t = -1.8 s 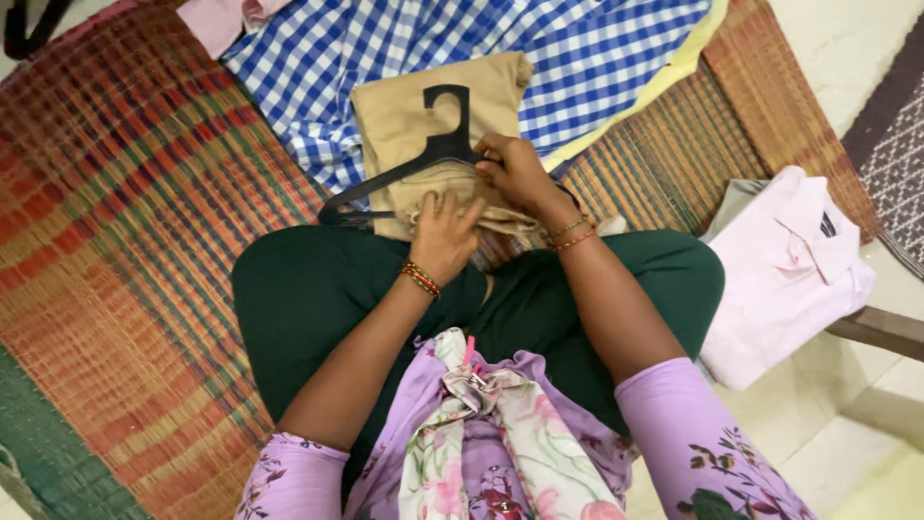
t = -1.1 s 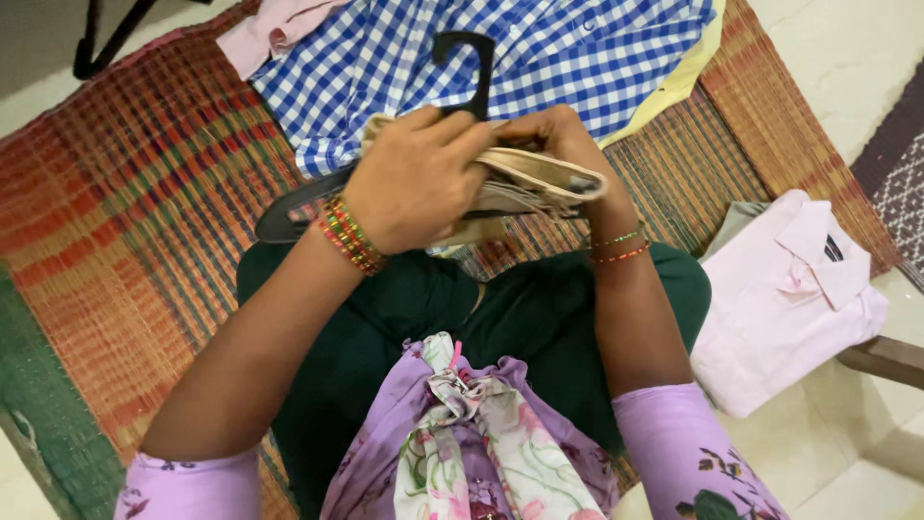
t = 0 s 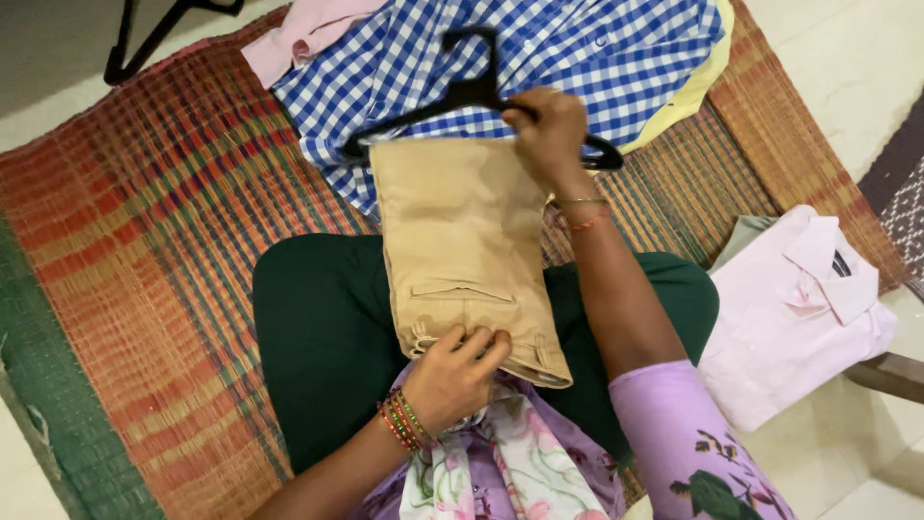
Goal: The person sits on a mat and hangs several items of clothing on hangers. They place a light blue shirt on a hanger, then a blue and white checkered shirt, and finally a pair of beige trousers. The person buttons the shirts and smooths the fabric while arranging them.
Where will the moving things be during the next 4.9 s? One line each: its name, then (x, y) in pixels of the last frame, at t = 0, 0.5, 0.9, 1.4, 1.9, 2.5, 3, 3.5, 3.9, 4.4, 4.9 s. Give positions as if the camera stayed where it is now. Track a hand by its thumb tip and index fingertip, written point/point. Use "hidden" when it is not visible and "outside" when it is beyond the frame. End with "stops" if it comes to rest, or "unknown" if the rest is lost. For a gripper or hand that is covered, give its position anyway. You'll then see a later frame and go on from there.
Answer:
beige trousers: (465, 253) (496, 121) (435, 96) (436, 210) (427, 178) (435, 178) (538, 185) (541, 184) (544, 182) (552, 183) (561, 184)
black plastic hanger: (474, 98) (282, 24) (520, 39) (590, 282) (551, 162) (551, 162) (551, 162) (560, 147) (557, 144) (540, 149) (536, 156)
left hand: (488, 380)/(485, 355) (439, 319)/(440, 309) (370, 245)/(466, 243) (380, 187)/(427, 158) (316, 195)/(345, 159) (384, 191)/(347, 176) (436, 224)/(436, 224) (525, 244)/(511, 236) (520, 241)/(512, 239) (525, 242)/(516, 250) (527, 250)/(507, 263)
right hand: (508, 117)/(513, 103) outside/(739, 22) (653, 62)/(680, 64) (616, 224)/(620, 230) (659, 138)/(653, 117) (542, 173)/(537, 178) (727, 165)/(719, 173) (712, 168)/(719, 182) (716, 179)/(721, 190) (739, 183)/(738, 203) (724, 189)/(727, 214)

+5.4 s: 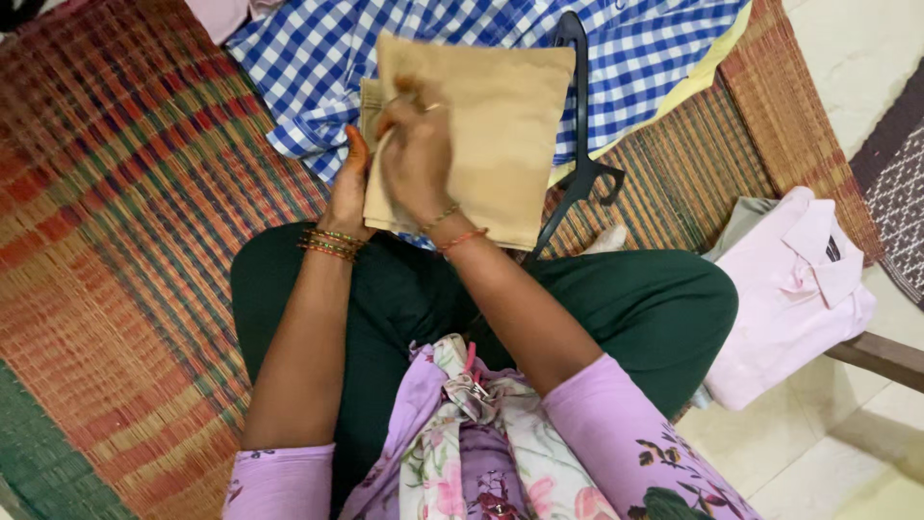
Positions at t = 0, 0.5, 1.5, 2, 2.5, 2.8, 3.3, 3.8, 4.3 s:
beige trousers: (474, 144) (457, 151) (463, 160) (474, 160) (476, 155) (468, 150) (692, 128) (498, 164) (476, 163)
black plastic hanger: (583, 173) (583, 173) (589, 167) (629, 169) (635, 158) (633, 159) (795, 207) (369, 143) (352, 136)
left hand: (365, 138)/(405, 141) (379, 160)/(367, 144) (442, 167)/(430, 120) (427, 164)/(427, 121) (559, 154)/(547, 100) (490, 153)/(481, 104) (458, 165)/(432, 121) (316, 148)/(361, 130) (365, 163)/(379, 161)
right hand: (396, 126)/(386, 120) (444, 180)/(454, 124) (558, 176)/(566, 179) (598, 178)/(591, 196) (614, 177)/(593, 194) (608, 173)/(586, 192) (759, 44)/(730, 57) (356, 186)/(365, 147) (519, 177)/(540, 175)

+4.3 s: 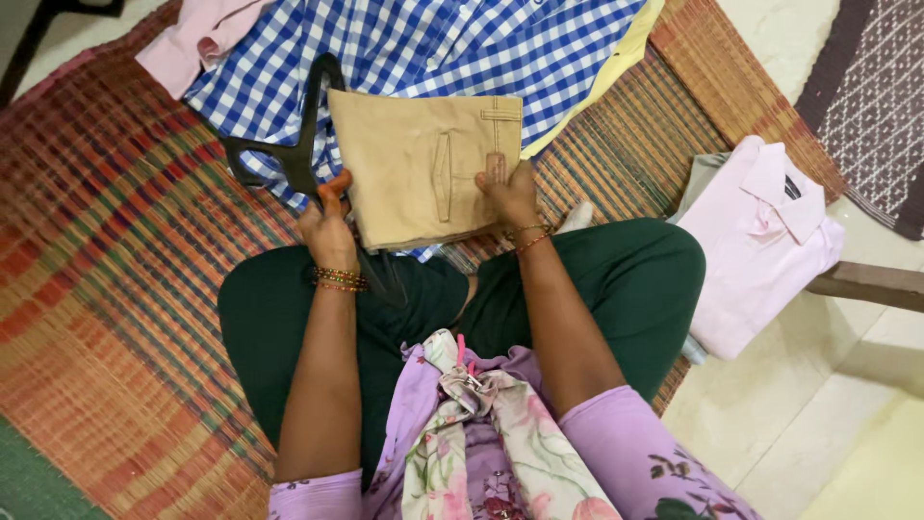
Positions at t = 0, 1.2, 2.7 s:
beige trousers: (429, 166) (444, 174) (521, 166)
black plastic hanger: (297, 159) (305, 175) (422, 164)
folded light pink shirt: (758, 243) (758, 243) (867, 189)
left hand: (325, 184)/(340, 180) (329, 194)/(347, 214) (699, 291)/(708, 276)
right hand: (480, 174)/(502, 169) (354, 187)/(350, 138) (882, 215)/(873, 213)

